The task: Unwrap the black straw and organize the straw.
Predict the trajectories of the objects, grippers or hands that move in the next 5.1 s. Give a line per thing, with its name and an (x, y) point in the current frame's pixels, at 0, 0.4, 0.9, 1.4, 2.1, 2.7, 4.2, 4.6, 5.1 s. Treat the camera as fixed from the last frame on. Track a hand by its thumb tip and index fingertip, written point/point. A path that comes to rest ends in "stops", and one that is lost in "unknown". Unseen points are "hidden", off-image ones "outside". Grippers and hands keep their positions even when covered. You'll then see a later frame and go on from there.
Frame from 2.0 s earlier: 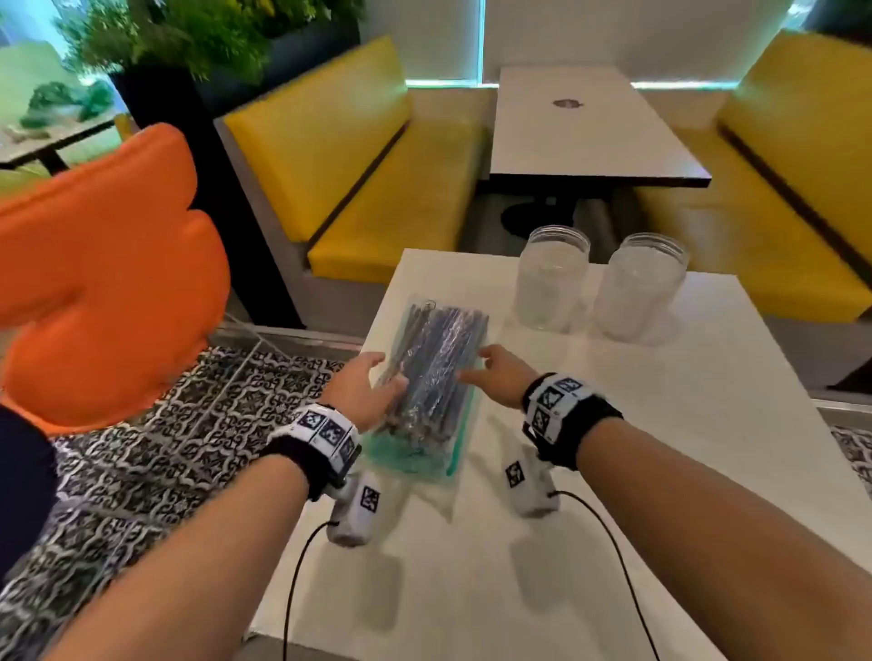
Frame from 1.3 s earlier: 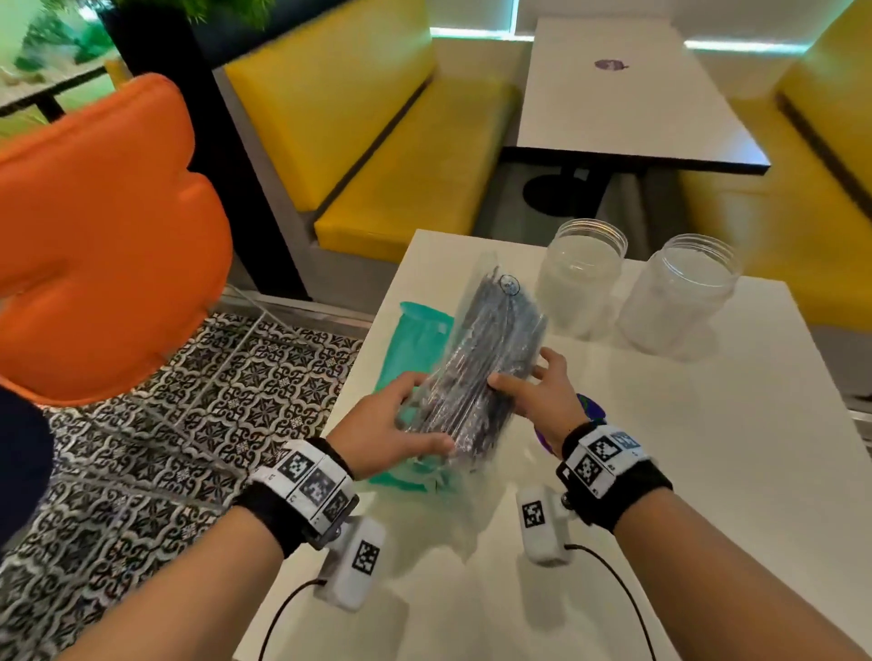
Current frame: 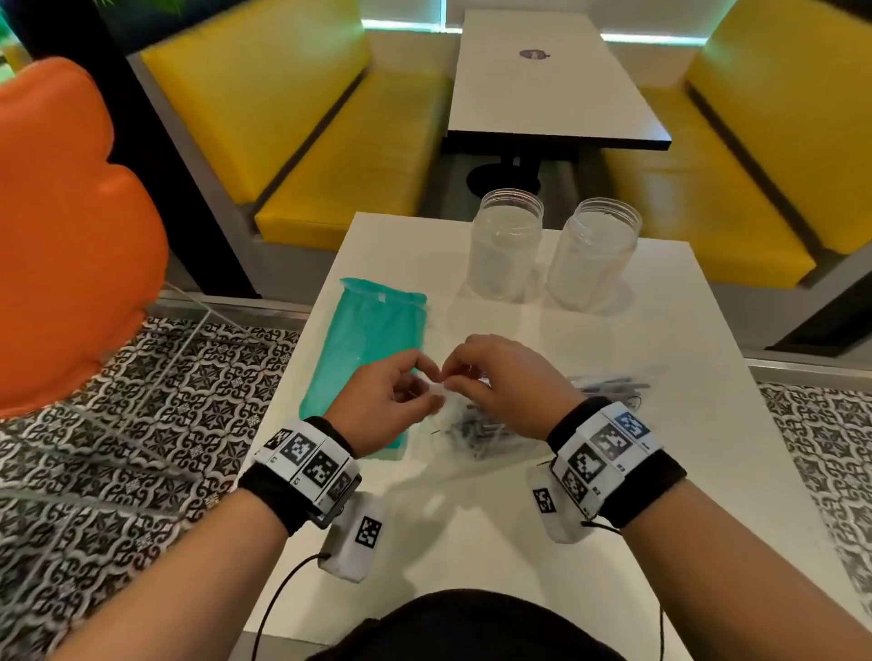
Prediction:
black straws in clear plastic bag: (525, 423) (551, 424) (521, 425) (520, 416) (525, 383) (504, 387) (533, 354) (532, 353) (521, 349)
left hand: (439, 399)/(436, 384) (471, 385)/(459, 394) (413, 420)/(385, 426) (515, 411)/(501, 401) (523, 377)/(524, 372) (436, 313)/(410, 299) (472, 314)/(481, 304) (495, 282)/(490, 283) (459, 296)/(477, 314)
right hand: (442, 380)/(440, 378) (464, 382)/(471, 378) (596, 378)/(588, 376) (554, 358)/(551, 351) (514, 338)/(532, 310) (559, 311)/(544, 309) (508, 373)/(526, 292) (518, 387)/(538, 300) (501, 382)/(521, 301)

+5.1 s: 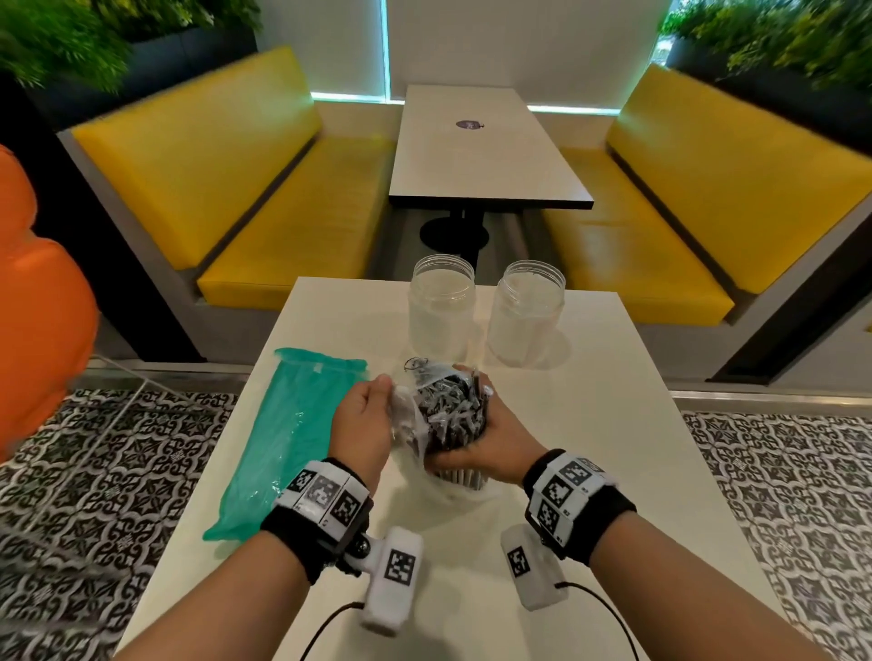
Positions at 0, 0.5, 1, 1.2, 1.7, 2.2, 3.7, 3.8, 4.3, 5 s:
black straws in clear plastic bag: (448, 425) (440, 430) (440, 422) (442, 422) (450, 425) (460, 436) (401, 422) (403, 422) (389, 429) (377, 419)
left hand: (383, 374)/(402, 391) (371, 402)/(395, 371) (392, 379)/(396, 388) (385, 383)/(404, 388) (393, 396)/(410, 377) (431, 469)/(426, 418) (405, 445)/(387, 384) (398, 438)/(382, 379) (399, 433)/(383, 383) (376, 407)/(369, 374)
right hand: (426, 465)/(449, 373) (423, 464)/(434, 391) (426, 458)/(447, 372) (425, 457)/(444, 378) (431, 451)/(446, 384) (443, 453)/(452, 400) (362, 399)/(382, 355) (367, 391)/(384, 349) (329, 421)/(366, 354) (338, 391)/(371, 347)

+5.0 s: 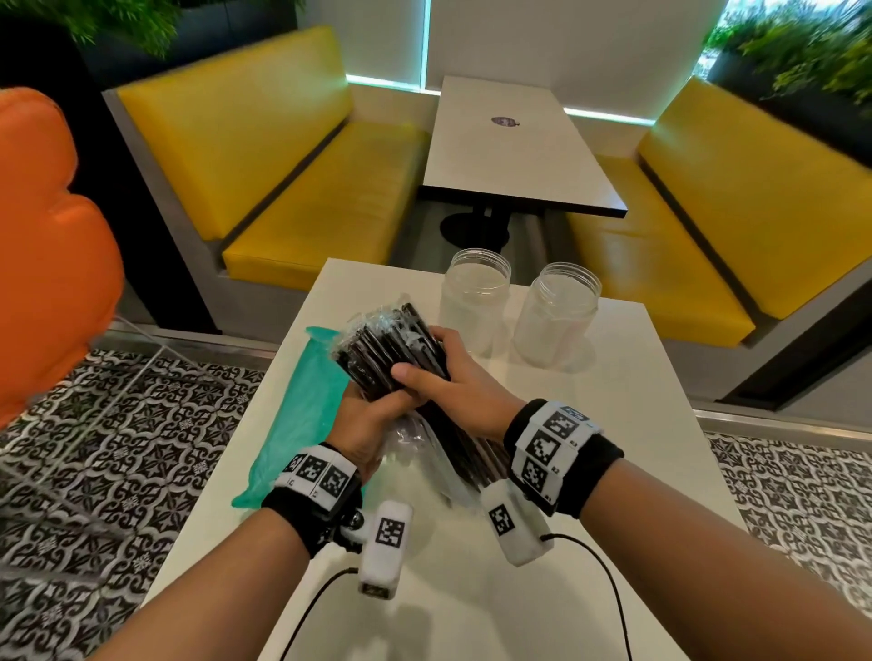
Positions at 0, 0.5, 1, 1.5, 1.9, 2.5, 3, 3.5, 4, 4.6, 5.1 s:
black straws in clear plastic bag: (420, 405) (414, 403) (414, 413) (420, 415) (414, 410) (421, 403) (409, 388) (417, 386) (414, 403) (437, 394) (447, 352)
left hand: (423, 393)/(410, 360) (416, 393)/(403, 361) (426, 387)/(400, 343) (420, 394)/(406, 361) (410, 388)/(402, 355) (429, 409)/(420, 364) (413, 385)/(407, 352) (413, 389)/(409, 352) (419, 393)/(409, 355) (429, 365)/(414, 332) (484, 447)/(411, 353)
right hand: (390, 373)/(418, 333) (388, 385)/(408, 338) (370, 398)/(403, 342) (414, 358)/(430, 335) (407, 364)/(418, 329) (403, 381)/(419, 329) (413, 355)/(420, 314) (428, 350)/(430, 322) (407, 376)/(405, 350) (425, 426)/(444, 345) (423, 378)/(469, 301)

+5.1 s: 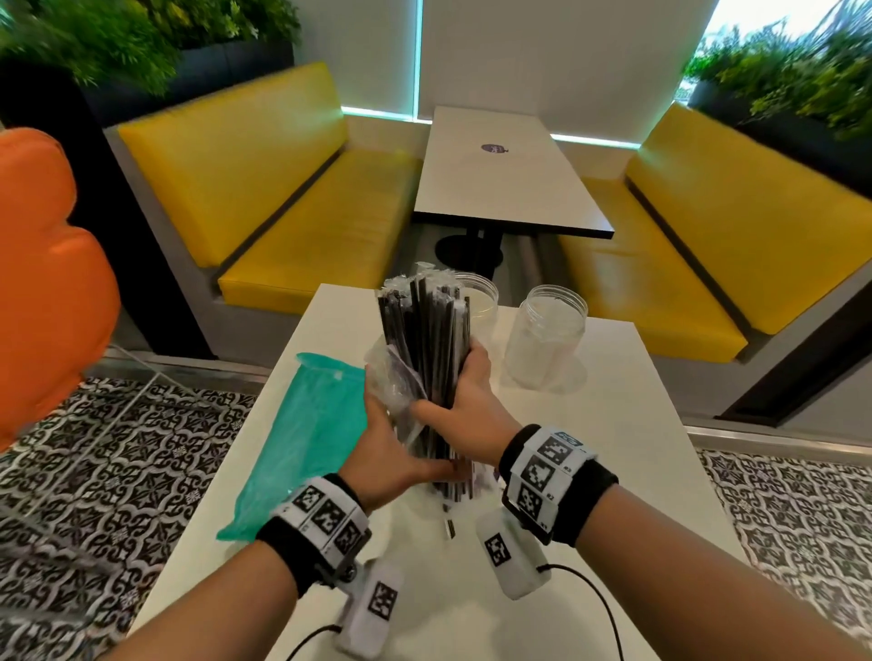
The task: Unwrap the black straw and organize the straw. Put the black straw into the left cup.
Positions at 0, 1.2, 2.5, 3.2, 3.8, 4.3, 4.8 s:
black straws in clear plastic bag: (431, 377) (373, 393) (346, 414) (350, 395) (349, 400) (358, 433) (362, 423)
clear plastic jar: (476, 320) (476, 320) (476, 320) (457, 316) (464, 377) (479, 434) (483, 445)
few loose black straws: hidden (488, 425) (457, 408) (470, 274) (490, 343) (514, 377) (510, 311)
left hand: (468, 474)/(397, 378) (415, 430)/(391, 400) (378, 446)/(358, 412) (387, 429)/(362, 397) (382, 434)/(364, 405) (399, 471)/(373, 438) (399, 459)/(370, 422)
right hand: (406, 405)/(451, 327) (436, 371)/(429, 358) (470, 432)/(481, 427) (459, 310)/(482, 286) (484, 374)/(491, 368) (503, 398)/(512, 392) (487, 307)/(484, 308)

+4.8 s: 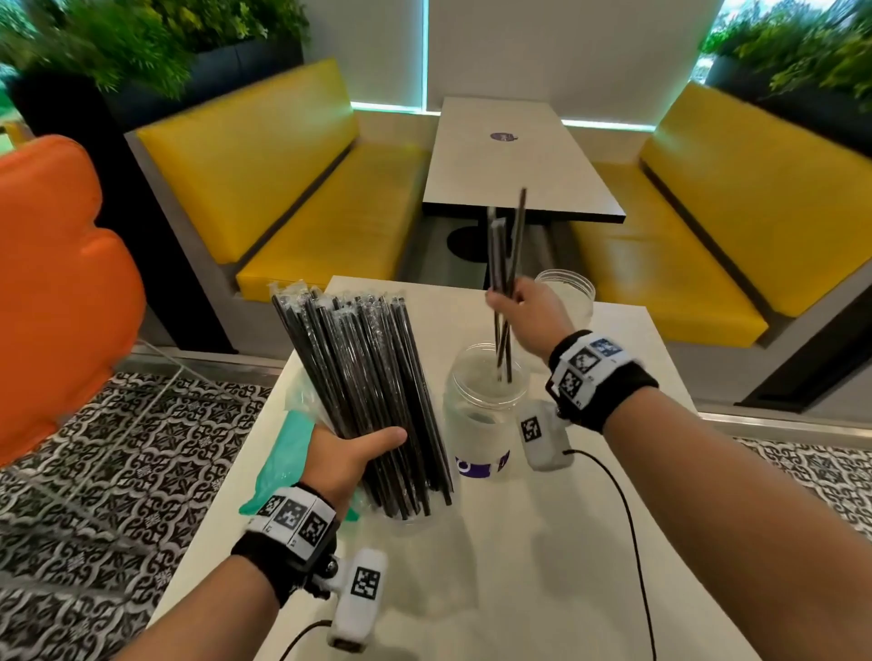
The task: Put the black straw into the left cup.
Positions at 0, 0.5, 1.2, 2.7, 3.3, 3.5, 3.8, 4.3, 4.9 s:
black straws in clear plastic bag: (371, 402) (379, 400) (390, 393) (379, 388) (399, 393) (404, 399) (401, 398) (382, 386) (378, 384)
few loose black straws: (505, 286) (485, 364) (471, 344) (471, 344) hidden hidden hidden hidden hidden
handful of wrapped black straws: hidden hidden hidden hidden hidden hidden hidden (467, 375) (539, 285)
left hand: (406, 435)/(379, 402) (411, 435)/(388, 402) (427, 422)/(406, 391) (415, 417)/(396, 393) (446, 419)/(409, 383) (445, 432)/(416, 392) (447, 423)/(417, 393) (440, 411)/(407, 385) (421, 406)/(393, 384)
right hand: (489, 289)/(487, 290) (472, 338)/(488, 313) (399, 354)/(409, 337) (464, 379)/(489, 366) (405, 352)/(441, 303) (380, 372)/(408, 334) (385, 370)/(406, 337) (439, 333)/(446, 329) (526, 237)/(539, 235)

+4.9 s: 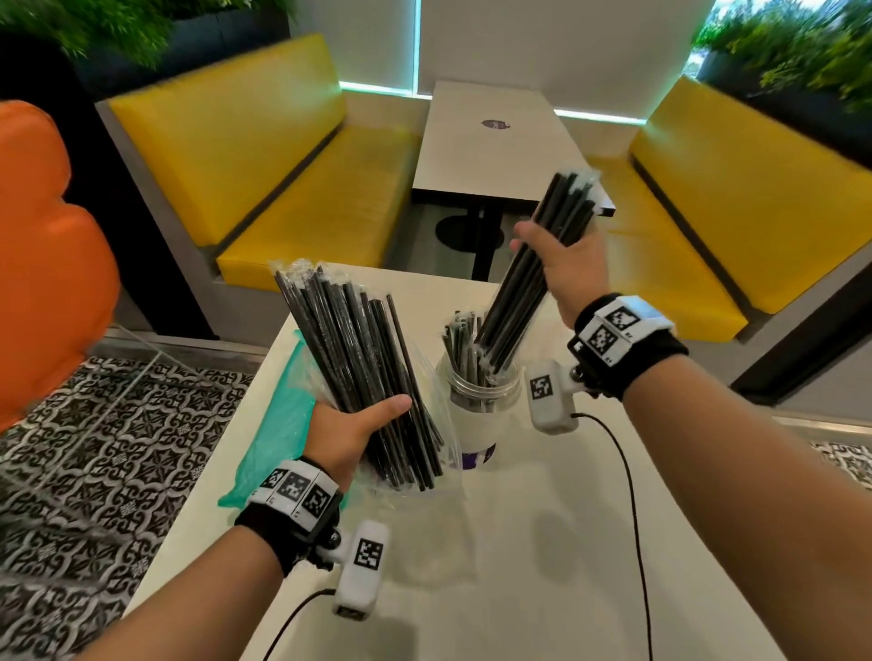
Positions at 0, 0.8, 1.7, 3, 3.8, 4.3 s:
black straws in clear plastic bag: (365, 375) (367, 376) (382, 387) (367, 374) (370, 378) (369, 381)
handful of wrapped black straws: (533, 277) (478, 359) (470, 354) stops
handful of wrapped black straws: hidden hidden hidden (446, 358) (545, 230) (500, 307)
left hand: (409, 398)/(380, 375) (410, 402)/(381, 378) (428, 404)/(360, 364) (414, 387)/(391, 374) (401, 379)/(369, 373) (397, 389)/(370, 377)
right hand: (520, 227)/(532, 225) (476, 365)/(496, 334) (352, 368)/(394, 332) (415, 339)/(416, 327) (515, 195)/(522, 183) (474, 293)/(484, 282)

